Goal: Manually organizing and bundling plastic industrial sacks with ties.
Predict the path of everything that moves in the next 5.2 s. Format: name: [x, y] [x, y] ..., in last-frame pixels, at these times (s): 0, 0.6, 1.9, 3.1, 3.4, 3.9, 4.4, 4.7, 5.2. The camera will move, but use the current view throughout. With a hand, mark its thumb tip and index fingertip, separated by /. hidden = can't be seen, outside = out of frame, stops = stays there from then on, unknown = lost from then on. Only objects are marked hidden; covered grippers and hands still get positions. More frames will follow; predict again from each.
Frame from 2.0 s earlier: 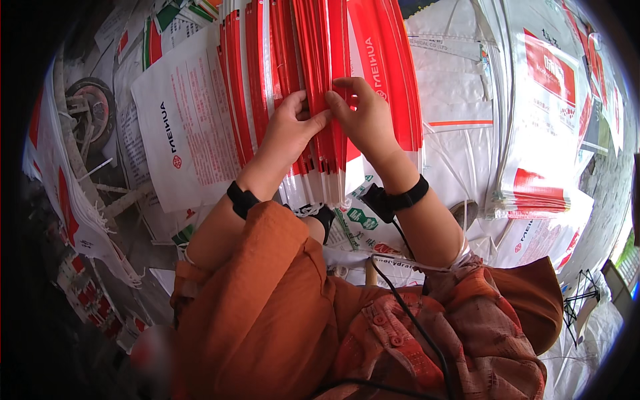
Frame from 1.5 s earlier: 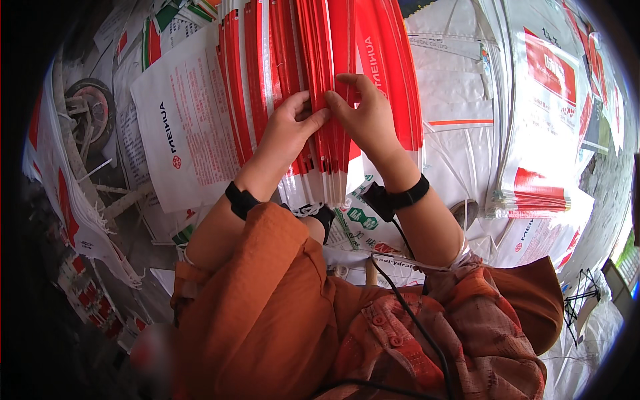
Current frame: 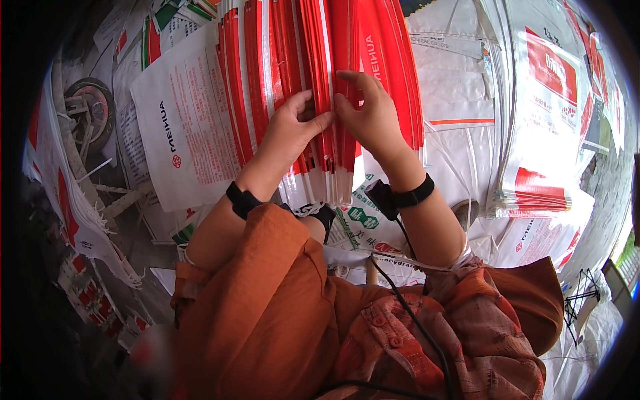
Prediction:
right hand: [336, 99]/[342, 74] [350, 92]/[350, 66] [341, 97]/[341, 73] [351, 96]/[346, 69] [356, 94]/[352, 68] [392, 94]/[400, 62] [328, 105]/[338, 85] [339, 96]/[345, 83] [339, 97]/[341, 78]

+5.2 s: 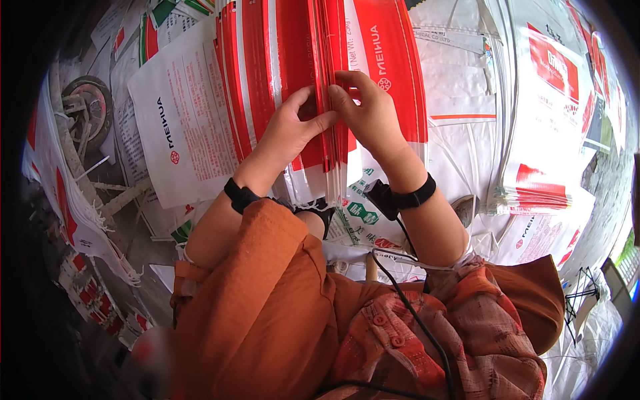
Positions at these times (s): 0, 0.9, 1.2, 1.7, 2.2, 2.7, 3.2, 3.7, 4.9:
left hand: [336, 112]/[328, 89] [328, 107]/[324, 91] [334, 109]/[323, 87] [329, 108]/[329, 92] [331, 111]/[326, 92] [336, 122]/[338, 91] [294, 94]/[266, 66] [324, 105]/[321, 87] [325, 107]/[321, 92]
right hand: [338, 91]/[340, 71] [332, 90]/[337, 70] [348, 86]/[351, 62] [332, 91]/[339, 66] [344, 91]/[340, 63] [355, 91]/[355, 70] [322, 108]/[327, 78] [331, 90]/[336, 74] [354, 92]/[351, 63]

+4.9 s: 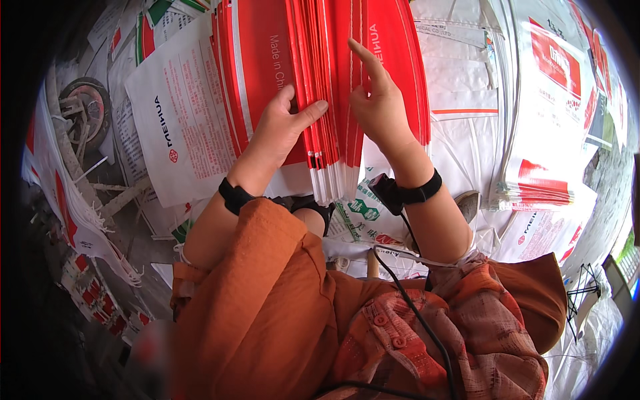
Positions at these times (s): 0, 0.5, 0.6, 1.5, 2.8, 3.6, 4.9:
right hand: [353, 86]/[350, 57] [347, 86]/[349, 58] [343, 89]/[343, 60] [347, 88]/[346, 59] [331, 99]/[344, 73] [343, 90]/[344, 65] [340, 89]/[342, 64]

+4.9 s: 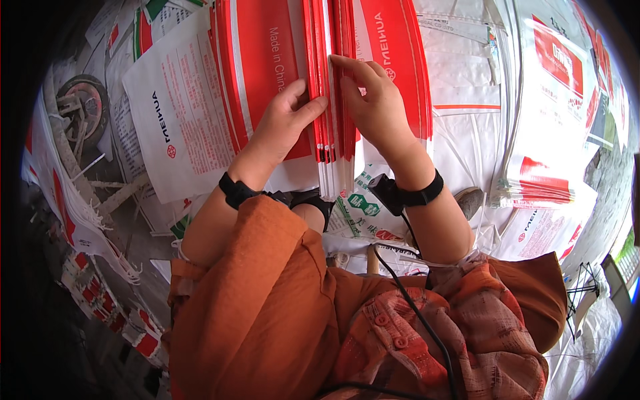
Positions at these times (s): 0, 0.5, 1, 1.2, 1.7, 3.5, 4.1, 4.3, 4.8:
left hand: [325, 100]/[329, 86] [333, 102]/[333, 87] [330, 101]/[332, 83] [324, 102]/[332, 87] [334, 106]/[339, 87] [342, 116]/[350, 93] [247, 79]/[227, 78] [282, 78]/[275, 65] [322, 93]/[313, 70]
right hand: [341, 83]/[344, 57] [341, 84]/[342, 58] [352, 84]/[351, 57] [341, 86]/[343, 59] [345, 85]/[343, 52] [381, 80]/[378, 61] [336, 102]/[335, 72] [311, 111]/[317, 72] [330, 81]/[337, 66]

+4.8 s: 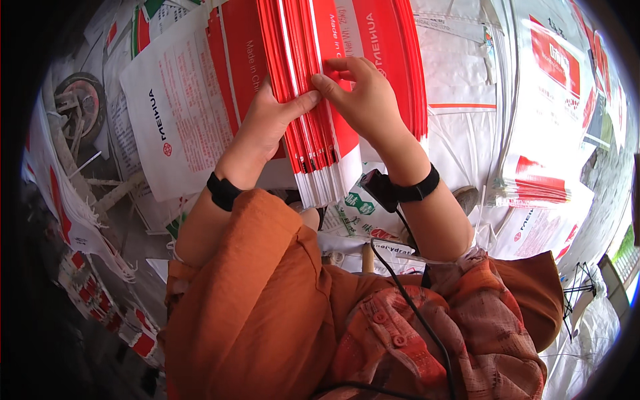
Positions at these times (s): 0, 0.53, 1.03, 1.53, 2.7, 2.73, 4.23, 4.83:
right hand: [325, 79]/[332, 64] [333, 78]/[334, 62] [333, 76]/[335, 56] [339, 76]/[334, 47] [323, 84]/[337, 57] [324, 84]/[337, 57] [348, 78]/[347, 47] [381, 80]/[379, 52]

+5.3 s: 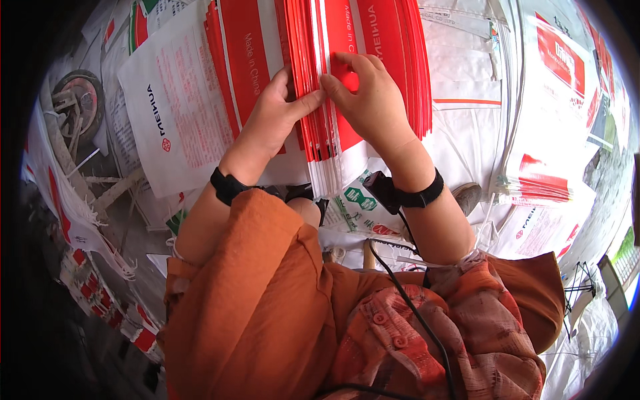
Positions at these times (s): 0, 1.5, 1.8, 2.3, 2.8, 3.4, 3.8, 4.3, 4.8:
left hand: [321, 88]/[316, 63] [334, 92]/[320, 63] [330, 92]/[319, 65] [324, 90]/[322, 70] [324, 90]/[321, 69] [325, 91]/[322, 69] [324, 92]/[325, 71] stops
right hand: [327, 80]/[344, 59] [342, 71]/[346, 48] [336, 72]/[343, 47] [343, 71]/[349, 44] [345, 72]/[345, 37] [353, 68]/[352, 44] [343, 69]/[348, 44] stops

